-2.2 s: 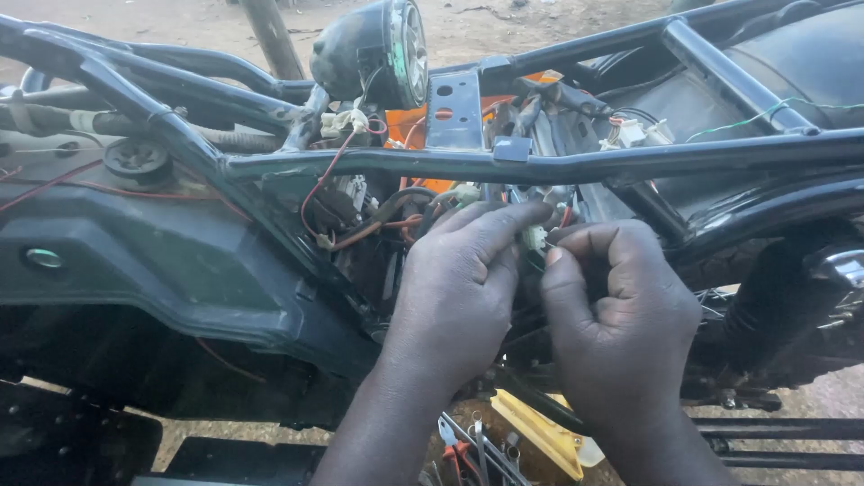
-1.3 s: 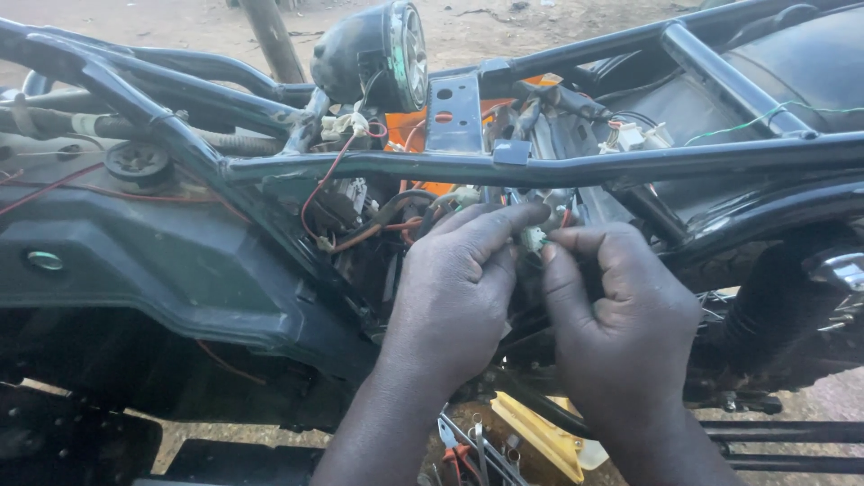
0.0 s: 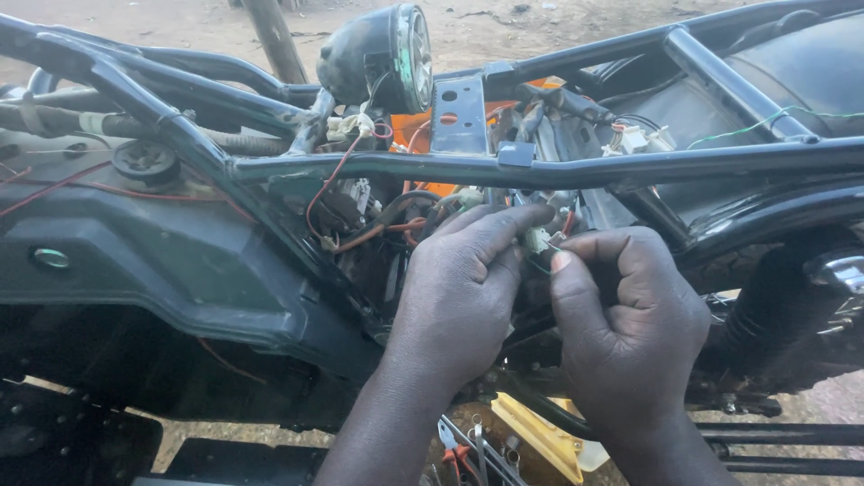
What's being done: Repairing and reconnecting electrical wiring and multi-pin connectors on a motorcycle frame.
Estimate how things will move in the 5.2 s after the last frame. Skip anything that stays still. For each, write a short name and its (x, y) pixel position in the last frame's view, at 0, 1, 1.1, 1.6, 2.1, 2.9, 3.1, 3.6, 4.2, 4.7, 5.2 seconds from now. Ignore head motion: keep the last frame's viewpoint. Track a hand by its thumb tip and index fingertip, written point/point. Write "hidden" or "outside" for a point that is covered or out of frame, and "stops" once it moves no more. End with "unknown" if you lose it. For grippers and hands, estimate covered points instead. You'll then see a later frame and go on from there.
short green jumper wire: (540, 266) (558, 250) (560, 249) (551, 256) (542, 264) (540, 268) (545, 261) (556, 245) (550, 264) (548, 264) hidden
right hand: (571, 258)/(570, 257) (554, 256)/(555, 247) (545, 255)/(561, 238) (556, 253)/(559, 248) (578, 256)/(576, 259) (569, 256)/(571, 262) (562, 255)/(566, 263) (560, 255)/(561, 234) (590, 259)/(579, 253) (582, 257)/(574, 253) (576, 261)/(577, 252)

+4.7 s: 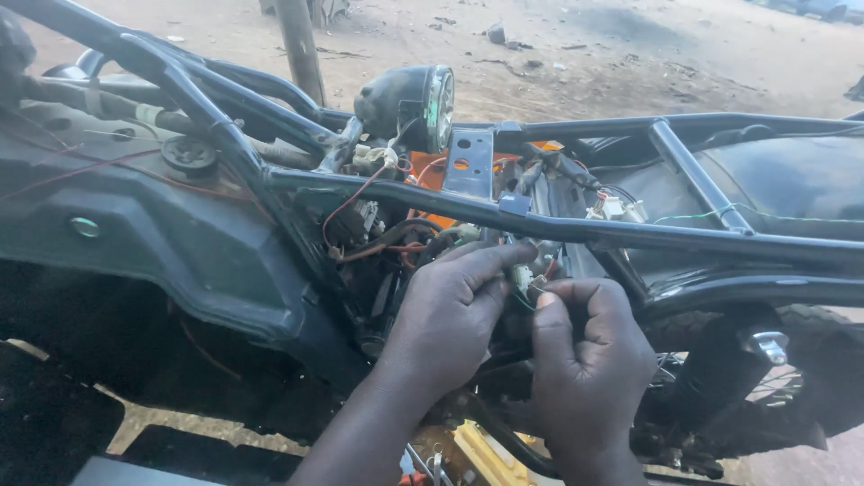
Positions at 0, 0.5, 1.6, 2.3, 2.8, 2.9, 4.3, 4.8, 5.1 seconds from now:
short green jumper wire: (525, 302) hidden (521, 303) (520, 306) (528, 296) (525, 296) (518, 305) (497, 327) (486, 338)
small white multi-pin connector: (521, 277) (520, 282) (518, 273) (526, 278) (514, 265) (513, 264) (510, 264) (504, 262) (479, 256)
wide white multi-pin connector: hidden hidden hidden hidden hidden hidden (517, 283) (511, 281) (489, 275)
left hand: (504, 281)/(532, 248) (502, 289)/(535, 253) (501, 285)/(530, 247) (506, 282)/(535, 253) (503, 289)/(522, 244) (504, 287)/(518, 242) (506, 298)/(486, 241) (499, 289)/(487, 244) (481, 286)/(474, 246)
right hand: (555, 301)/(549, 297) (550, 304)/(551, 296) (552, 301)/(549, 304) (541, 303)/(540, 295) (555, 300)/(553, 295) (556, 295)/(553, 293) (543, 304)/(539, 304) (500, 318)/(498, 316) (523, 316)/(522, 314)

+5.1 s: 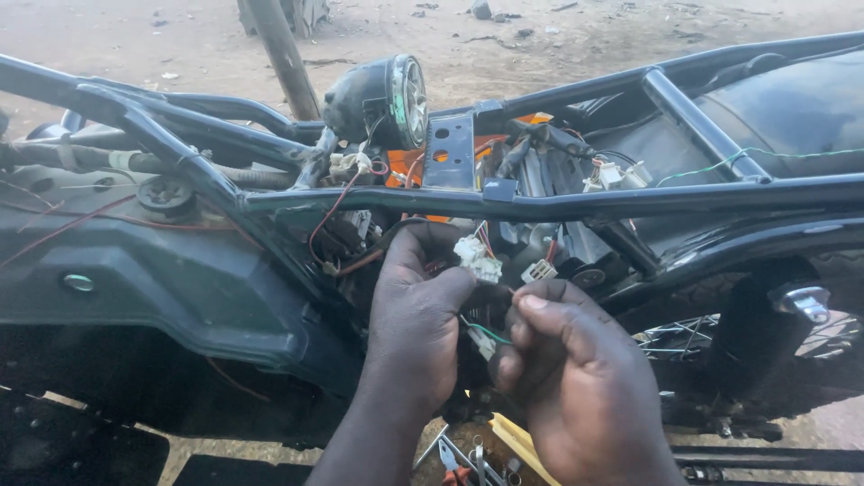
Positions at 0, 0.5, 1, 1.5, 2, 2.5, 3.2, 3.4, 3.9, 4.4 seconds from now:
short green jumper wire: (491, 335) (538, 357) (516, 348) (541, 371) (534, 312) (525, 293) (557, 321) (567, 329) (592, 352) hidden
small white multi-pin connector: (468, 250) (491, 261) (509, 258) (527, 255) (546, 251) stops
wide white multi-pin connector: (485, 267) (464, 260) hidden hidden hidden hidden (444, 255) (449, 256) (460, 262) (476, 268)
left hand: (479, 281)/(465, 239) (495, 281)/(484, 251) (509, 286)/(509, 272) (512, 278)/(511, 275) (526, 324)/(530, 286) (520, 294)/(519, 282) (468, 269)/(444, 232) (477, 273)/(447, 232) (485, 281)/(476, 221) (479, 283)/(461, 261)
right hand: (527, 306)/(526, 304) (532, 289)/(524, 283) (523, 292)/(520, 282) (515, 298)/(530, 309) (593, 265)/(573, 263) (553, 290)/(541, 284) (434, 417)/(426, 416) (476, 339)/(470, 346) (584, 274)/(579, 278) (491, 374)/(509, 365)

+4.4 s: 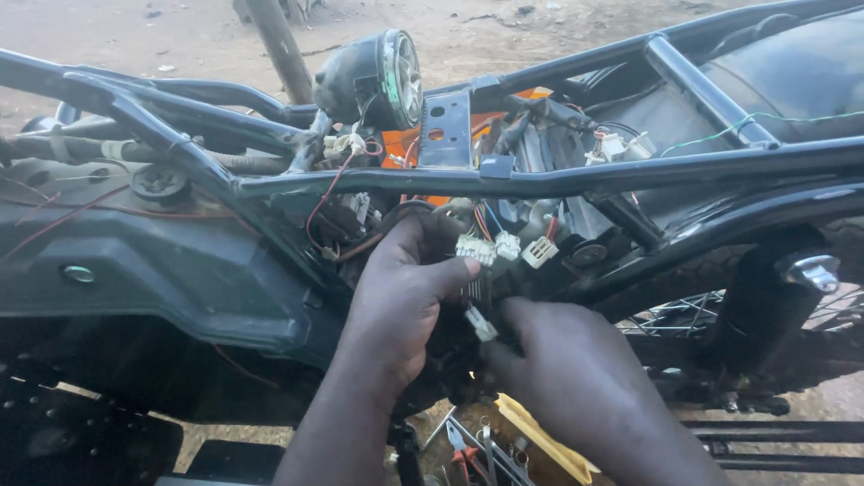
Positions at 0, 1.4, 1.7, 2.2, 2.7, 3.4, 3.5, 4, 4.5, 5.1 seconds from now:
short green jumper wire: hidden (560, 288) (554, 288) (543, 289) (558, 284) (550, 277) (547, 277) (572, 266) (561, 289) (561, 244)
small white multi-pin connector: (508, 246) (508, 246) (508, 246) (508, 246) (508, 246) (531, 241) (526, 240) (511, 241) (517, 235) (527, 246)
wide white multi-pin connector: (475, 250) (514, 238) (511, 235) (515, 239) (507, 243) hidden hidden hidden hidden hidden
white connector with yellow insert: (482, 324) (511, 261) (511, 254) (504, 272) (476, 247) hidden hidden hidden hidden hidden
left hand: (478, 264)/(460, 243) (498, 287)/(515, 217) (506, 272)/(511, 215) (500, 290)/(515, 223) (500, 260)/(508, 227) (517, 248)/(512, 246) (517, 255)/(515, 228) (523, 250)/(521, 210) (523, 251)/(526, 212) (531, 262)/(537, 228)
right hand: (492, 355)/(511, 346) (517, 274)/(525, 281) (518, 275)/(516, 276) (517, 286)/(509, 274) (528, 291)/(527, 276) (541, 290)/(536, 231) (533, 291)/(531, 231) (554, 280)/(547, 241) (575, 254)/(563, 220) (567, 248)/(566, 227)

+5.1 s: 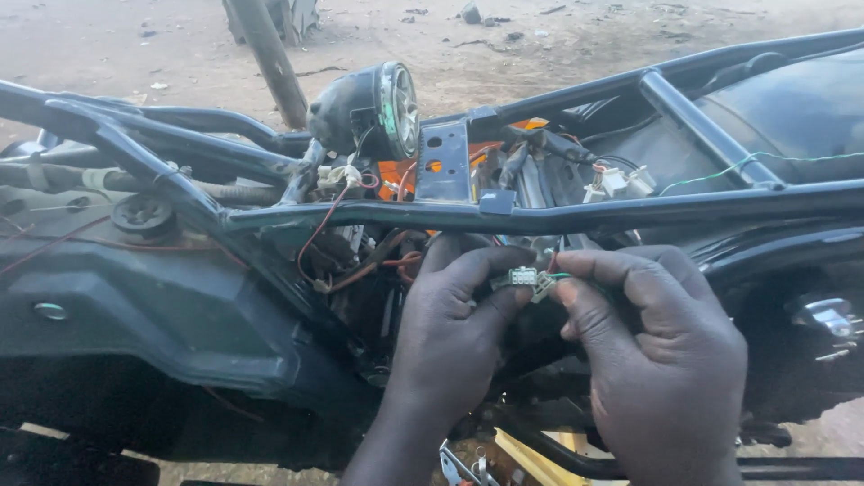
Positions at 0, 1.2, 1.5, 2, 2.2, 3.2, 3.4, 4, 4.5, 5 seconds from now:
short green jumper wire: (559, 277) (589, 298) (606, 306) (566, 293) (556, 303) (518, 307) (516, 305) (517, 300) stops
small white multi-pin connector: (522, 275) (516, 279) (520, 273) (519, 274) (505, 274) (498, 256) stops
white connector with yellow insert: hidden hidden hidden (500, 308) (492, 299) (496, 299) (493, 301) (490, 304) (492, 300) (486, 296)
left hand: (527, 294)/(533, 258) (536, 298)/(528, 247) (533, 286)/(539, 244) (528, 335)/(536, 246) (512, 325)/(527, 248) (506, 311)/(518, 245) (509, 315)/(521, 245) (495, 316)/(526, 248) (510, 323)/(503, 247) (498, 320)/(504, 283)
right hand: (565, 281)/(563, 259) (563, 294)/(568, 296) (578, 301)/(591, 301) (580, 302)/(588, 306) (570, 316)/(575, 317) (526, 307)/(536, 317) (526, 308)/(534, 312) (522, 307)/(518, 298) (537, 297)/(531, 286) (542, 300)/(550, 301)

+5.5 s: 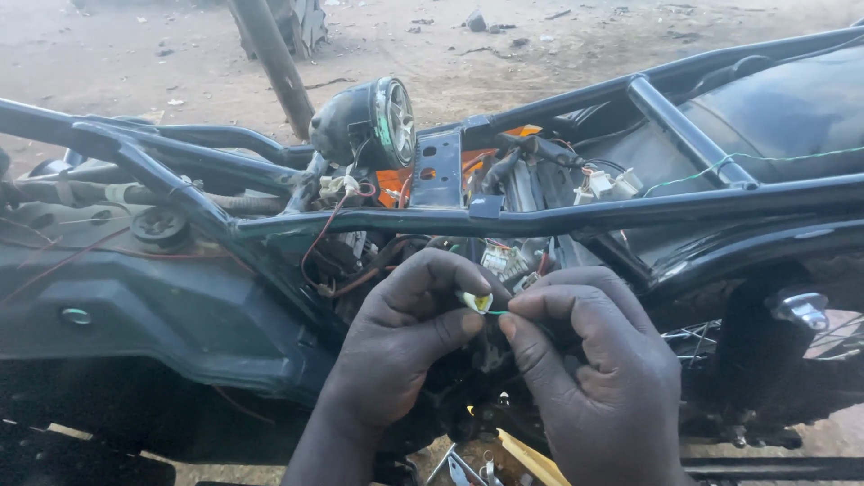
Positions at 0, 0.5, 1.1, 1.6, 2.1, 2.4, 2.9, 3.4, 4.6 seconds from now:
short green jumper wire: (497, 313) (497, 308) (505, 315) (487, 324) (480, 317) (482, 317) (481, 326) (488, 326) (494, 336)
small white multi-pin connector: (497, 259) (497, 259) (497, 259) (497, 259) (497, 259) (497, 259) (487, 276) (490, 279) (495, 283)
white connector with yellow insert: (478, 301) (473, 296) (465, 298) (459, 300) (447, 289) (451, 286) (458, 288) (465, 290) (475, 302)
left hand: (486, 322)/(479, 293) (495, 315)/(499, 300) (493, 311)/(489, 310) (471, 333)/(462, 322) (458, 317)/(442, 304) (459, 312)/(444, 300) (465, 315)/(450, 301) (470, 319)/(454, 303) (482, 332)/(467, 319)
right hand: (510, 315)/(517, 318) (509, 312)/(516, 312) (497, 328)/(502, 315) (500, 352)/(503, 346) (514, 317)/(507, 303) (514, 312)/(521, 295) (501, 318)/(522, 299) (507, 315)/(522, 290) (514, 299)/(497, 312)

